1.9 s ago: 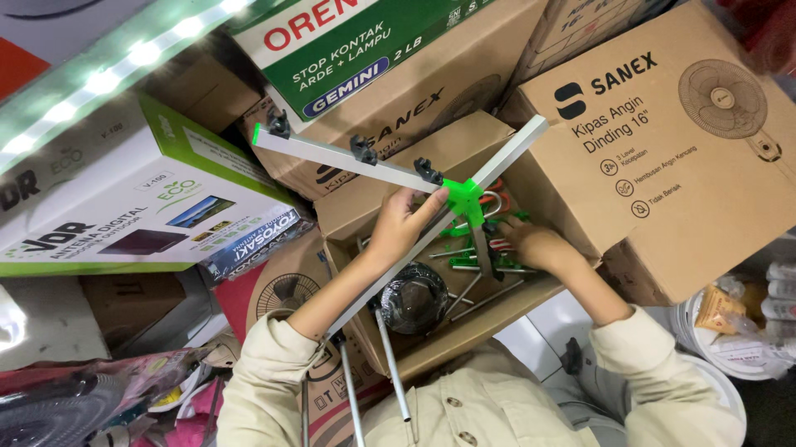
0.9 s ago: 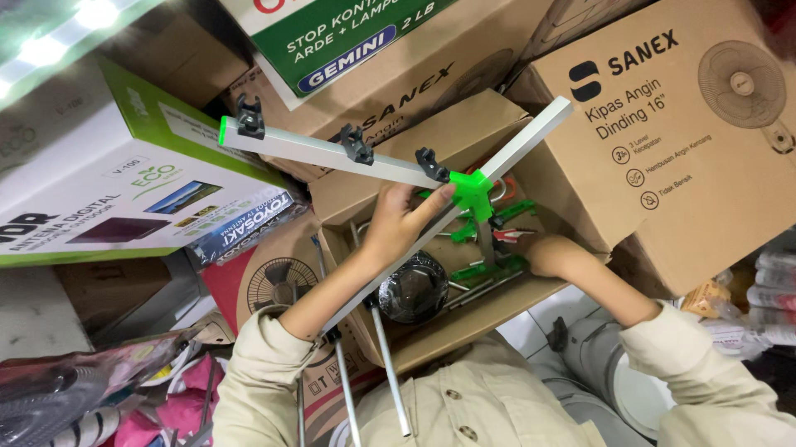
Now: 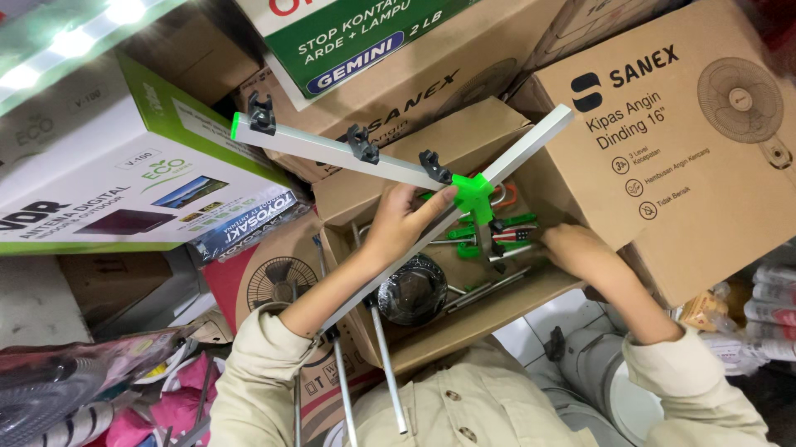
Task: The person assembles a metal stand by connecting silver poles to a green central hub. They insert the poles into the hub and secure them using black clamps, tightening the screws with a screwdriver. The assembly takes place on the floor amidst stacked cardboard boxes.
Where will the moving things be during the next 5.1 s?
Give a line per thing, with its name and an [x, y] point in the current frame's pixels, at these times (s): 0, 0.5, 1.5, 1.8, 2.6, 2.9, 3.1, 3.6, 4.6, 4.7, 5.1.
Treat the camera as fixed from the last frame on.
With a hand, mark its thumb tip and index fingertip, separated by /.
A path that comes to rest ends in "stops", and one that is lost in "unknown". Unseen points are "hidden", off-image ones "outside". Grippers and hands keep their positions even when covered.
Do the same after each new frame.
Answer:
silver pole frame with green hub and black clamps: [471, 196] [472, 195] [468, 193] [474, 197] [472, 199] [469, 198] [468, 196] [465, 201] [481, 213] stops
short silver tube: [514, 252] [539, 248] [533, 208] stops
left hand: [449, 196]/[445, 186] [449, 196]/[446, 185] [444, 190]/[448, 190] [449, 199]/[449, 192] [448, 201]/[447, 194] [443, 201]/[441, 193] [442, 200]/[444, 195] [438, 203]/[442, 194] [460, 214]/[466, 217] stops
right hand: [544, 254]/[551, 250] [559, 239]/[544, 216] [527, 253]/[512, 251] [532, 276]/[516, 272] [535, 256]/[514, 244] [542, 271]/[510, 266] [530, 272]/[523, 269] [494, 285]/[482, 275] [507, 233]/[517, 229] [500, 230]/[510, 228] [495, 231]/[505, 231]

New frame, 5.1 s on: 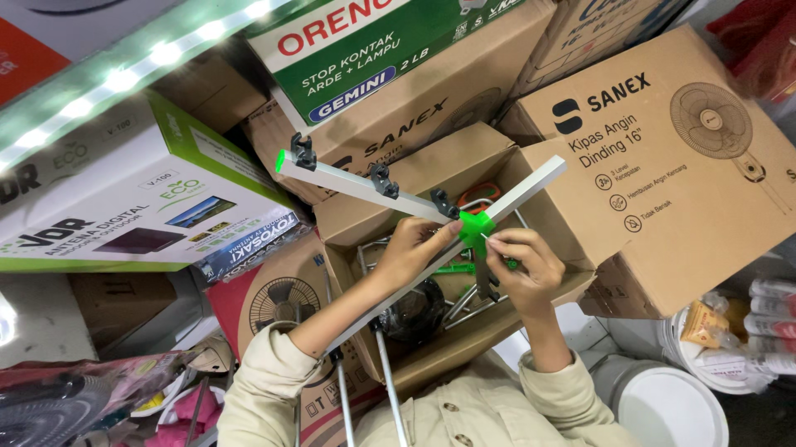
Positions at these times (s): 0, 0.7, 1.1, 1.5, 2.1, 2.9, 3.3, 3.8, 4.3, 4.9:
left hand: [457, 229]/[463, 231] [460, 231]/[465, 230] [458, 225]/[466, 230] [455, 231]/[459, 227] [463, 233]/[465, 230] [468, 235]/[471, 232] stops
right hand: [488, 243]/[496, 242] [478, 240]/[494, 238] [485, 239]/[490, 233] [484, 246]/[495, 230] [484, 251]/[500, 236] [490, 246]/[501, 246] [487, 247]/[501, 248] [492, 257]/[497, 244] [491, 259]/[493, 242] [493, 252]/[502, 243]

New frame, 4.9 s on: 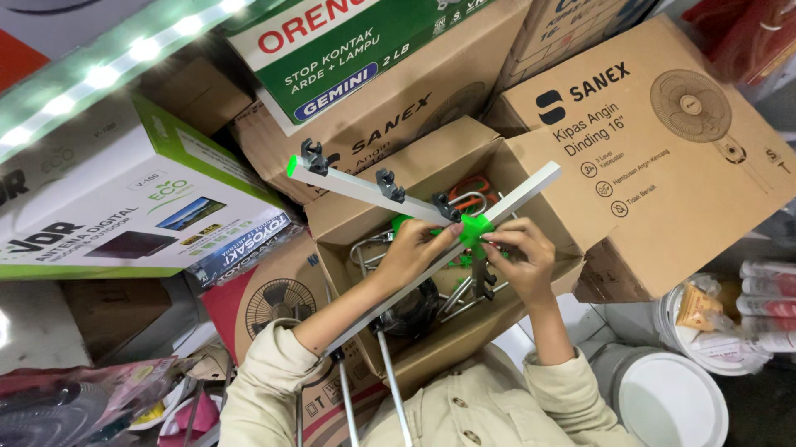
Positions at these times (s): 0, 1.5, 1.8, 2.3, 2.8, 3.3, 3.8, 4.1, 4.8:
silver pole frame with green hub and black clamps: [474, 228] [476, 233] [478, 235] [476, 231] [478, 236] [478, 236] [478, 235] [473, 231] [453, 220]
small silver screw: [481, 241] [481, 248] [486, 249] [480, 241] [487, 250] [490, 258] [489, 251] [499, 256] hidden
left hand: [457, 233]/[462, 231] [462, 232]/[466, 237] [462, 234]/[469, 237] [462, 234]/[468, 234] [461, 234]/[469, 234] [462, 236]/[468, 233] [462, 236]/[466, 233] [454, 232]/[461, 230] [433, 220]/[442, 219]
right hand: [482, 244]/[489, 235] [477, 257]/[492, 239] [478, 258]/[501, 244] [483, 243]/[492, 237] [485, 254]/[502, 244] [487, 258]/[497, 254] [490, 262]/[495, 247] [502, 254]/[506, 248] [495, 289]/[494, 288]

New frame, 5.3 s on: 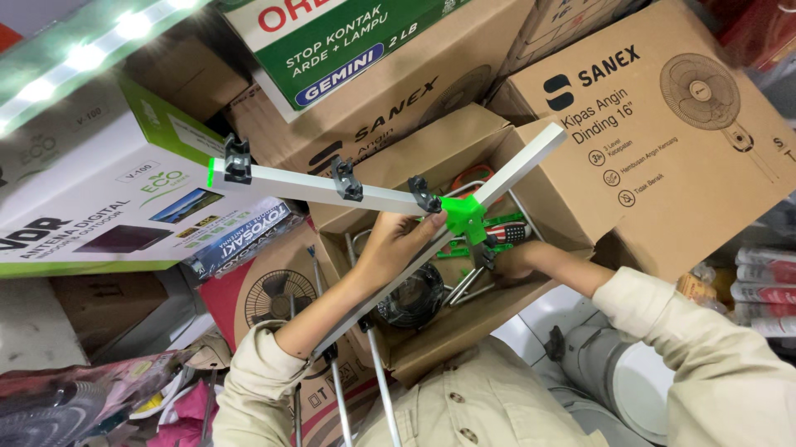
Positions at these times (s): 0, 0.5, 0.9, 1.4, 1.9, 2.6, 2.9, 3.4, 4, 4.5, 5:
silver pole frame with green hub and black clamps: [464, 216] [464, 215] [466, 216] [462, 218] [453, 204] [432, 193] [435, 197] [437, 205] [439, 211] [442, 207] [433, 199]
left hand: [443, 217]/[451, 218] [439, 214]/[454, 208] [444, 216]/[455, 213] [439, 214]/[455, 190] [422, 195]/[448, 205] [449, 213]/[444, 184] [454, 221]/[449, 188] [451, 235]/[448, 212] [409, 184]/[415, 201] [410, 180]/[426, 201] [397, 166]/[416, 189]
right hand: [498, 288]/[501, 283] [502, 282]/[493, 277] [500, 278]/[503, 274] [504, 250]/[504, 245] [517, 224]/[499, 214] [457, 240]/[458, 243] [462, 247]/[456, 242] [460, 250]/[459, 224] [465, 248]/[458, 217] [455, 244]/[458, 225] [454, 239]/[438, 221]

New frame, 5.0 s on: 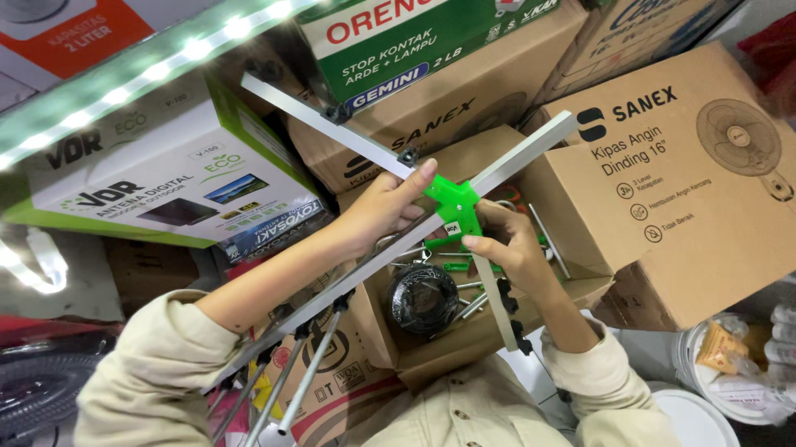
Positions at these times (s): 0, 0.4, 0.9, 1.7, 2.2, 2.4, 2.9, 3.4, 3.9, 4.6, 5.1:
silver pole frame with green hub and black clamps: [455, 204] [490, 228] [509, 240] [513, 241] [516, 252] [516, 253] [510, 244] [494, 215] stops
small silver screw: hidden hidden hidden hidden hidden hidden hidden hidden [516, 228] [511, 235] [499, 242]
left hand: [424, 168]/[440, 193] [469, 200]/[472, 206] [481, 209]/[486, 218] [487, 212]/[489, 219] [497, 236]/[495, 228] [496, 234]/[495, 228] [489, 224]/[488, 220] [463, 196]/[466, 195] [467, 194]/[471, 193] stops
right hand: [473, 244]/[458, 226] [497, 261]/[481, 250] [517, 276]/[505, 270] [518, 275]/[506, 272] [519, 290]/[507, 284] [517, 289]/[503, 273] [513, 279]/[503, 265] [557, 237]/[542, 226] [536, 250]/[522, 221] [516, 247]/[525, 231] [504, 253]/[504, 237]

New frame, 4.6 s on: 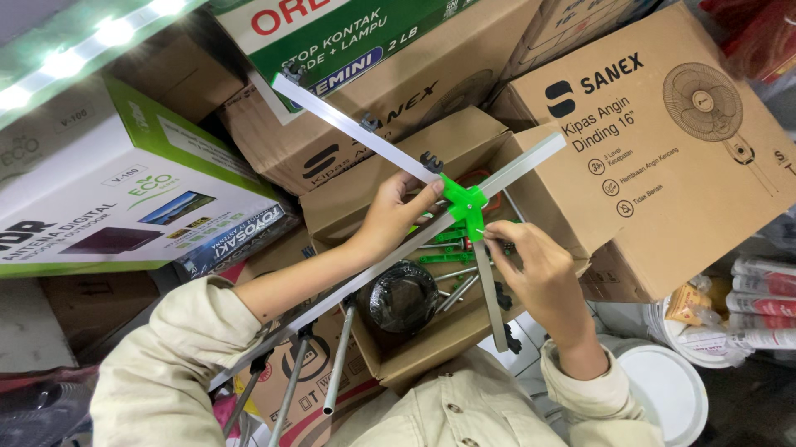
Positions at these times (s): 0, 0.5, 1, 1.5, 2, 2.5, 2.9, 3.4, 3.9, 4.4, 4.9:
small silver screw: [481, 231] [469, 239] [471, 241] [467, 241] [478, 239] [474, 245] [478, 241] [478, 239] [477, 243] [471, 241] [479, 250]
left hand: [437, 186]/[441, 182] [436, 186]/[440, 181] [431, 187]/[435, 183] [428, 189]/[431, 184] [433, 192]/[438, 187] [434, 195]/[439, 189] [432, 195]/[439, 189] [432, 195]/[438, 190] [431, 196]/[438, 190] [434, 198]/[440, 192] [433, 205]/[439, 196]
right hand: [488, 242]/[496, 227] [476, 250]/[474, 234] [475, 243]/[482, 234] [464, 246]/[475, 234] [467, 247]/[486, 241] [477, 257]/[472, 235] [468, 248]/[489, 241] [472, 247]/[488, 239] [480, 258]/[481, 247] [469, 245]/[483, 242] [480, 256]/[497, 216]

